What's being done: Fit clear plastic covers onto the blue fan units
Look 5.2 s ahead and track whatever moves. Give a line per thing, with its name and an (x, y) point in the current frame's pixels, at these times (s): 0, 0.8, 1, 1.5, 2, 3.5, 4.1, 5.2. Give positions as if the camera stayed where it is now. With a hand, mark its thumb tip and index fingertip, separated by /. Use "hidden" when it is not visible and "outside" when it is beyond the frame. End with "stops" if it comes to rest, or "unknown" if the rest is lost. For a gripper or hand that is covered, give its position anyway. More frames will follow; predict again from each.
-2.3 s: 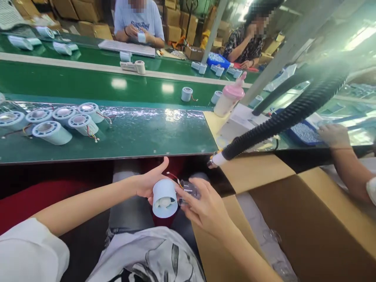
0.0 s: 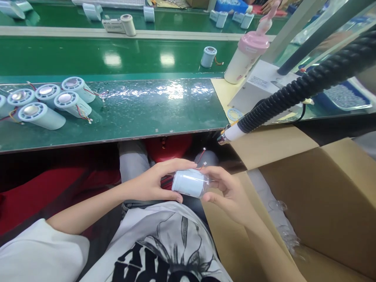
blue fan unit: (188, 183) (189, 184) (188, 184) (210, 153) (198, 165) (210, 154) (197, 154) hidden
clear plastic cover: (194, 183) (194, 185) (193, 185) (212, 157) (202, 167) (212, 157) (202, 158) hidden
left hand: (180, 204)/(198, 167) (179, 206)/(197, 167) (178, 206)/(197, 168) (207, 161)/(214, 137) (192, 180)/(202, 150) (211, 156)/(210, 141) (195, 158)/(195, 143) unknown
right hand: (202, 196)/(200, 173) (204, 187)/(200, 173) (205, 182)/(200, 174) (224, 157)/(218, 155) (215, 157)/(207, 161) (205, 167)/(220, 157) (200, 172)/(213, 152) outside

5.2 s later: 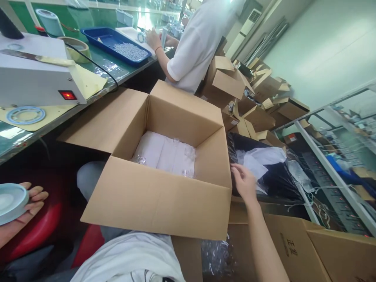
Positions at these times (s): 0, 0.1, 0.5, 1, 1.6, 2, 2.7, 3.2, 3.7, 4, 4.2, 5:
clear plastic cover: hidden hidden hidden (90, 195) hidden hidden hidden hidden hidden hidden hidden outside
right hand: (232, 168)/(230, 166) (206, 153)/(206, 152) unknown

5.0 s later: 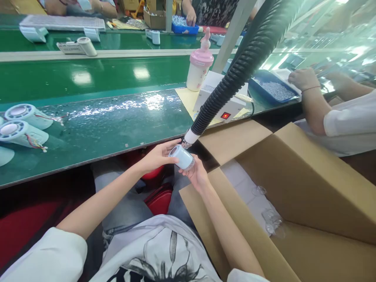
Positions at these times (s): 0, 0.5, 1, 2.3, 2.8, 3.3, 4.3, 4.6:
blue fan unit: (182, 157) (171, 179) (166, 189) (119, 51) (122, 65) stops
clear plastic cover: (184, 160) (175, 180) (169, 190) (121, 55) (122, 67) stops
blue fan unit: (23, 134) (23, 134) (23, 134) (23, 134) (126, 121) (147, 155) (164, 182) (167, 182)
clear plastic cover: hidden hidden hidden hidden hidden (225, 187) (179, 181) (175, 184)
left hand: (179, 162)/(183, 140) (167, 199)/(175, 166) (167, 206)/(175, 173) (131, 63)/(125, 58) (130, 119)/(139, 110) (146, 127)/(153, 147) (171, 189)/(171, 176) (171, 203)/(174, 174)
right hand: (192, 152)/(186, 155) (185, 165)/(182, 181) (188, 185)/(184, 172) unknown

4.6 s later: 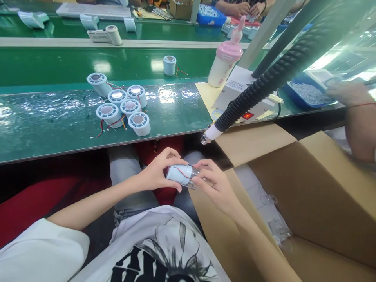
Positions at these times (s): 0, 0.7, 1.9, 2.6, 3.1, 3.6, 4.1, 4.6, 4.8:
blue fan unit: (179, 174) (182, 179) (183, 180) (183, 184) (183, 185) (184, 187) (186, 190) (189, 189) (188, 185)
clear plastic cover: (190, 176) (190, 182) (193, 184) (189, 186) (188, 188) (189, 190) (190, 192) (193, 191) (191, 186)
left hand: (183, 193)/(188, 166) (183, 196)/(190, 170) (183, 192)/(189, 167) (180, 205)/(192, 170) (177, 208)/(192, 170) (176, 210)/(194, 172) (178, 214)/(196, 173) (179, 208)/(196, 178) (181, 200)/(192, 171)
right hand: (193, 177)/(195, 187) (197, 186)/(198, 187) (191, 196)/(190, 179) (193, 201)/(194, 179) (194, 201)/(194, 178) (198, 191)/(195, 180) (202, 180)/(194, 186) (202, 172)/(191, 203) (204, 176)/(193, 193)

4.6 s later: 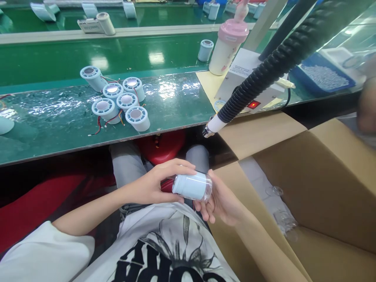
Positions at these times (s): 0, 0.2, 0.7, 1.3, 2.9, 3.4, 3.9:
blue fan unit: (190, 186) (189, 181) (191, 184) (190, 186) (155, 43) stops
clear plastic cover: (195, 186) (193, 182) (194, 185) (192, 187) (155, 45) stops
blue fan unit: (137, 118) (137, 118) (137, 118) (137, 118) (137, 118) (130, 121) (143, 138)
left hand: (182, 204)/(198, 174) (183, 196)/(194, 167) (183, 202)/(194, 164) (181, 201)/(192, 161) (156, 58)/(149, 58) (145, 129)/(130, 111) (153, 141)/(146, 130)
right hand: (205, 167)/(194, 199) (207, 171)/(196, 188) (197, 202)/(198, 170) (196, 202)/(194, 173) unknown

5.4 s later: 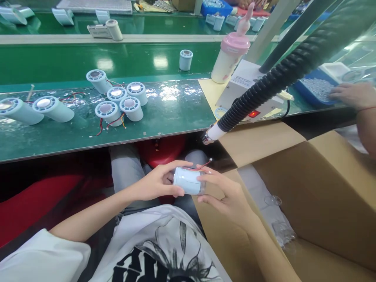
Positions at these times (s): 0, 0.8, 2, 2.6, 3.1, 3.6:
blue fan unit: (187, 181) (188, 189) (189, 164) (189, 184) (189, 188) (190, 190)
clear plastic cover: (197, 183) (195, 189) (196, 168) (196, 186) (194, 190) (195, 192)
left hand: (185, 195)/(193, 165) (181, 210)/(196, 171) (186, 177)/(194, 150) (179, 206)/(194, 168) (179, 209)/(196, 174) (178, 211)/(195, 176)
right hand: (198, 195)/(196, 180) (201, 200)/(198, 179) (196, 179)/(201, 163) (202, 201)/(201, 177) (206, 184)/(201, 178) (207, 172)/(198, 185)

